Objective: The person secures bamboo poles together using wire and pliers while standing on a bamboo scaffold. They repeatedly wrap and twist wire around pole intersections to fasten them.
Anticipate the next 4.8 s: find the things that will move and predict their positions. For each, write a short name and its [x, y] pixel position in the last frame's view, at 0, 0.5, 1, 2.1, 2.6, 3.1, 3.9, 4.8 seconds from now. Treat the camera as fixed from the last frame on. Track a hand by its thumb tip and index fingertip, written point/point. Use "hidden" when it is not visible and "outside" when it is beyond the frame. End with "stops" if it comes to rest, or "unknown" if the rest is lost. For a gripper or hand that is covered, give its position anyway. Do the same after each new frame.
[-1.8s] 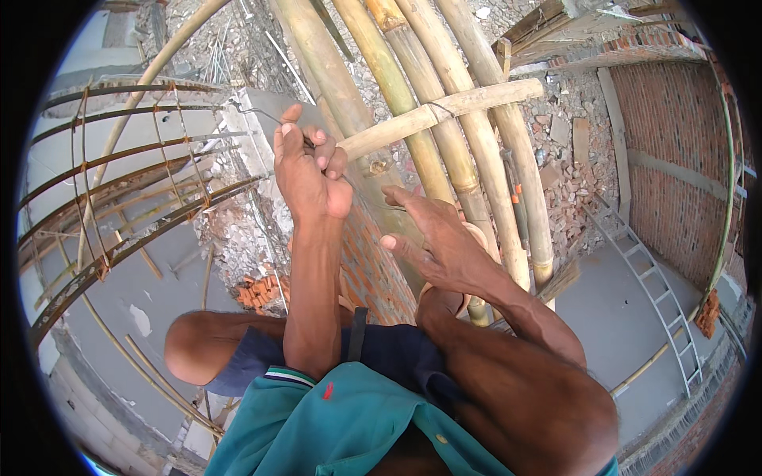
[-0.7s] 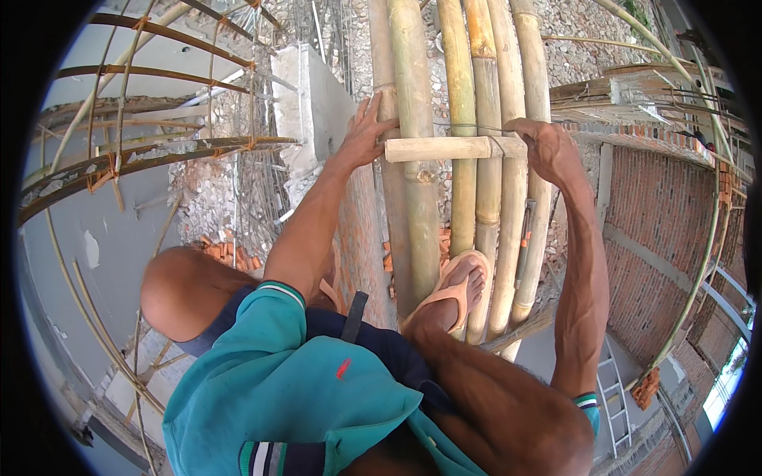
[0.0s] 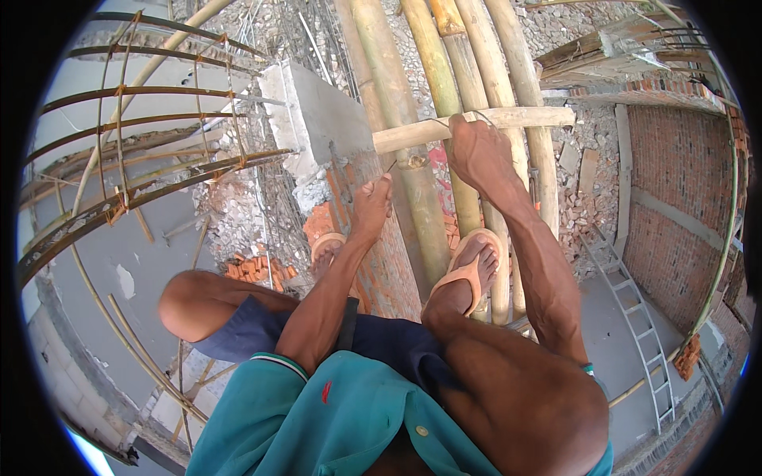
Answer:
pliers with orange-banded handles: [535, 204] [535, 204] [535, 204] [535, 204] [535, 204] [535, 204] [534, 205] [538, 232]
short dark tie wire: [417, 129] [411, 138] [404, 133] [390, 153] [403, 146] [409, 138] [398, 139] [399, 143]
left hand: [390, 178]/[387, 197] [396, 137]/[387, 148] [398, 123]/[397, 152] [374, 149]/[399, 168] [390, 147]/[397, 160] [397, 152]/[389, 159] [374, 133]/[384, 163] [392, 149]/[393, 165]
right hand: [460, 136]/[462, 138] [412, 171]/[407, 168] [389, 175]/[389, 176] [396, 162]/[397, 151] [413, 137]/[423, 136] [430, 151]/[440, 158] [532, 212]/[548, 204] [527, 238]/[535, 232]

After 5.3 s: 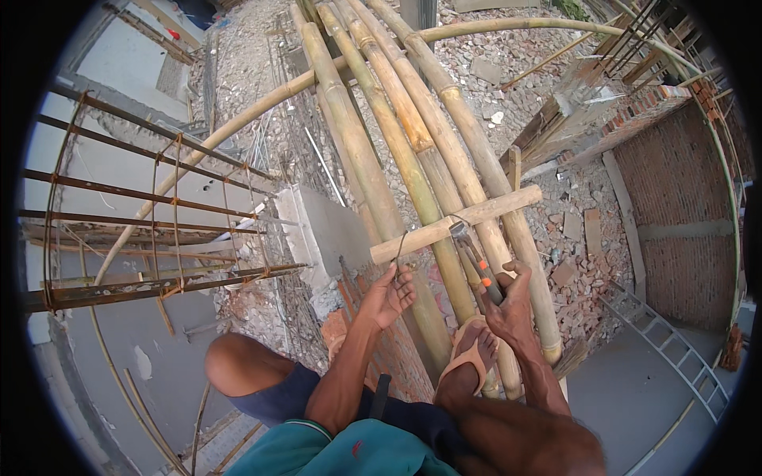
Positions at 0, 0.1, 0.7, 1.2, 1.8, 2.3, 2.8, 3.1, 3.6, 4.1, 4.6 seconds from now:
pliers with orange-banded handles: [479, 263] [469, 276] [431, 264] [430, 285] [432, 283] [445, 266] [442, 276] [421, 294] [444, 258] [450, 252] [449, 247]
short dark tie wire: [399, 251] [403, 251] [410, 244] [410, 243] [411, 244] [413, 242] [414, 242] [408, 243] [414, 242] stops
left hand: [394, 263]/[406, 269] [393, 265]/[407, 265] [415, 263]/[426, 263] [405, 261]/[428, 261] [422, 247]/[436, 260] [433, 242]/[445, 248] [420, 248]/[444, 253] [415, 250]/[422, 265] [437, 235]/[441, 248] [437, 226]/[445, 237] [437, 226]/[445, 235]
right hand: [484, 285]/[498, 262] [479, 297]/[484, 279] [456, 272]/[446, 252] [424, 312]/[434, 312] [437, 314]/[446, 313] [475, 283]/[478, 275] [463, 301]/[476, 306] [422, 311]/[417, 328] [485, 269]/[485, 258] [495, 249]/[492, 239] [489, 249]/[488, 236]

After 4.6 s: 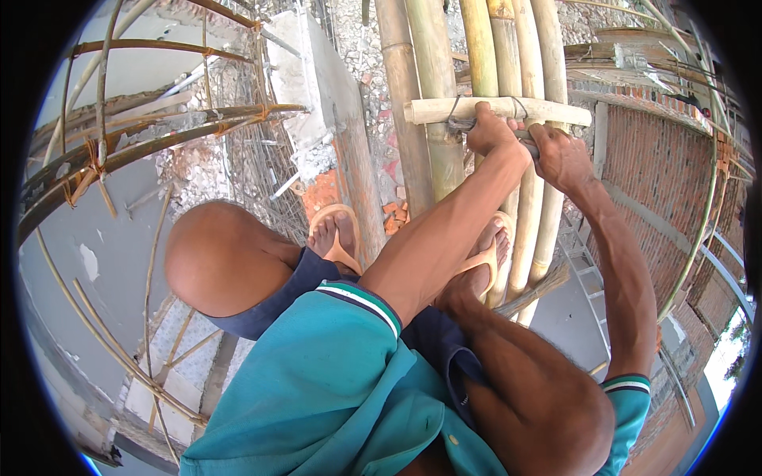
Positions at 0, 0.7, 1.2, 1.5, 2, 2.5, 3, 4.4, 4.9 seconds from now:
pliers with orange-banded handles: [493, 130] [490, 165] [488, 159] [489, 154] [495, 151] [493, 150] [492, 151] [487, 170] [472, 183]
left hand: [486, 101]/[493, 115] [479, 113]/[482, 141] [461, 122]/[495, 131] [465, 113]/[486, 131] [481, 119]/[491, 135] [480, 121]/[490, 135] [479, 121]/[488, 135] [473, 119]/[482, 137] [469, 124]/[482, 145]
right hand: [535, 150]/[538, 136] [509, 199]/[519, 179] [526, 184]/[524, 153] [526, 189]/[527, 147] [533, 178]/[540, 172] [532, 181]/[537, 171] [525, 186]/[531, 173] [501, 209]/[515, 196] [471, 212]/[477, 221]

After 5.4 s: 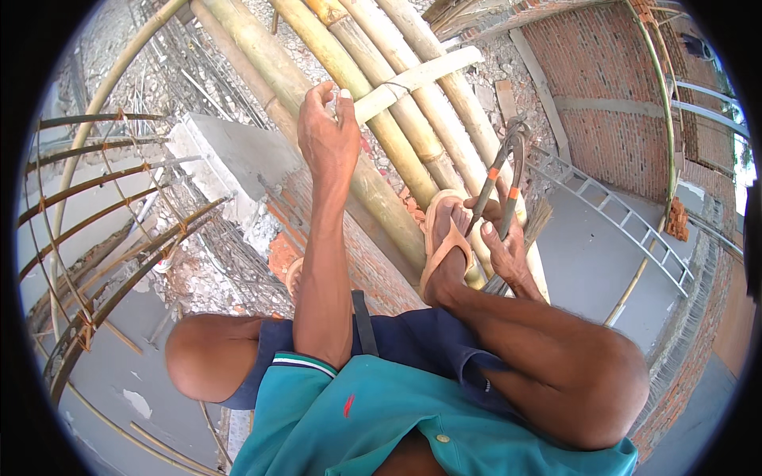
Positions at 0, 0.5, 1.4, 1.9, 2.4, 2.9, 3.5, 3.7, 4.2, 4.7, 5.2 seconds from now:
pliers with orange-banded handles: [502, 181] [525, 187] [489, 248] [484, 230] [485, 232] [486, 233] [506, 273] [506, 282] [508, 303] stops
left hand: [351, 95]/[337, 88] [358, 111]/[340, 82] [390, 64]/[392, 47] [509, 54]/[508, 48] [432, 135]/[446, 115] [437, 137]/[448, 116] [439, 13]/[419, 8] [441, 41]/[425, 32] [461, 62]/[439, 55] [435, 36]/[421, 38] [436, 31]/[418, 36]
right hand: [483, 220]/[488, 182] [508, 201]/[516, 207] [478, 259]/[500, 256] [471, 246]/[492, 243] [473, 246]/[490, 242] [475, 243]/[494, 240] [498, 279]/[512, 286] [494, 287]/[511, 293] [497, 307]/[501, 320] [460, 329]/[462, 336] [443, 348]/[429, 351]

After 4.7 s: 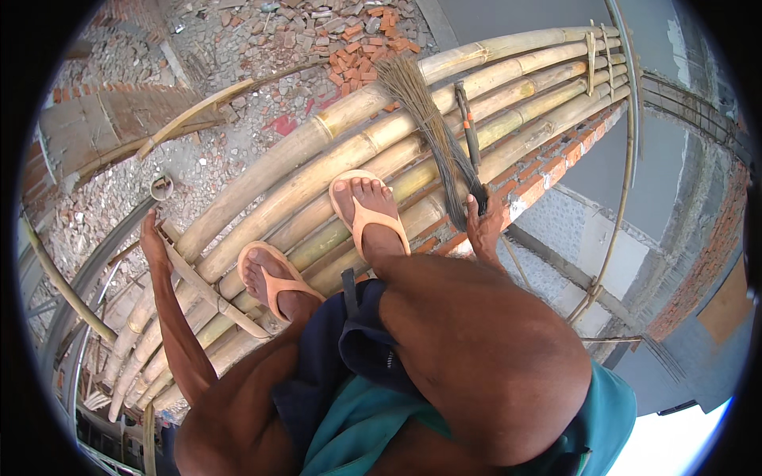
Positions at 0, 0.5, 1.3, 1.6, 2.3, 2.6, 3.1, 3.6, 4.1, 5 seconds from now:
long thin tie wire strand: hidden [470, 214] [468, 227] [475, 231] [481, 232] [477, 247] [561, 252] [112, 176] [151, 241] [214, 180]
left hand: [149, 212]/[155, 209] [144, 212]/[154, 210] [142, 214]/[155, 213] [142, 214]/[155, 213] [143, 212]/[156, 212] [144, 212]/[157, 212] [149, 205]/[151, 205] [99, 201]/[140, 108] [89, 280]/[87, 265] [200, 194]/[221, 186]
right hand: [472, 195]/[484, 187] [483, 220]/[480, 227] [483, 224]/[481, 229] [492, 225]/[490, 229] [499, 227]/[490, 231] [508, 259]/[503, 260] [619, 298]/[611, 289] [149, 213]/[190, 146] [216, 231]/[226, 223] [236, 177]/[205, 122]

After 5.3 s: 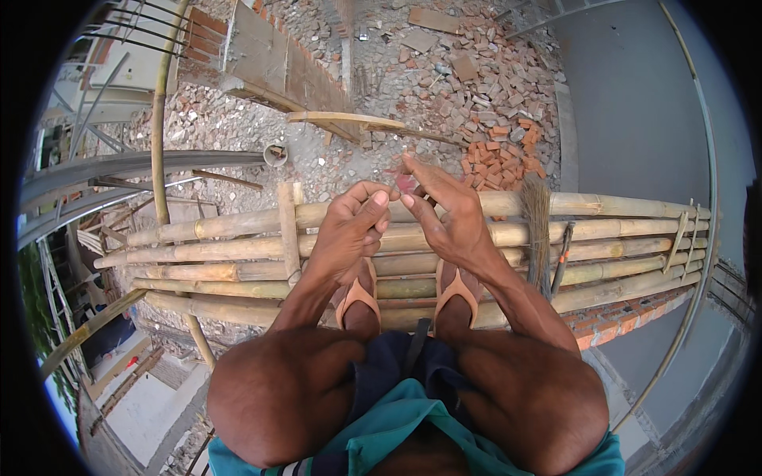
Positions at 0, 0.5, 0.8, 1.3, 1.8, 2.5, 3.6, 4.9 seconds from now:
long thin tie wire strand: [394, 195] [391, 198] [381, 188] [382, 196] [375, 201] [394, 205] [294, 216] [257, 227]
left hand: [383, 192]/[392, 197] [376, 194]/[387, 202] [370, 193]/[380, 204] [370, 197]/[377, 206] [370, 200]/[378, 209] [385, 207]/[390, 224] [215, 177]/[219, 177] [166, 215]/[167, 207]
right hand: [411, 199]/[408, 157] [411, 201]/[394, 174] [409, 206]/[386, 182] [395, 201]/[390, 180] [385, 212]/[380, 200] [400, 190]/[401, 196] [372, 249]/[379, 263] [397, 238]/[395, 243]

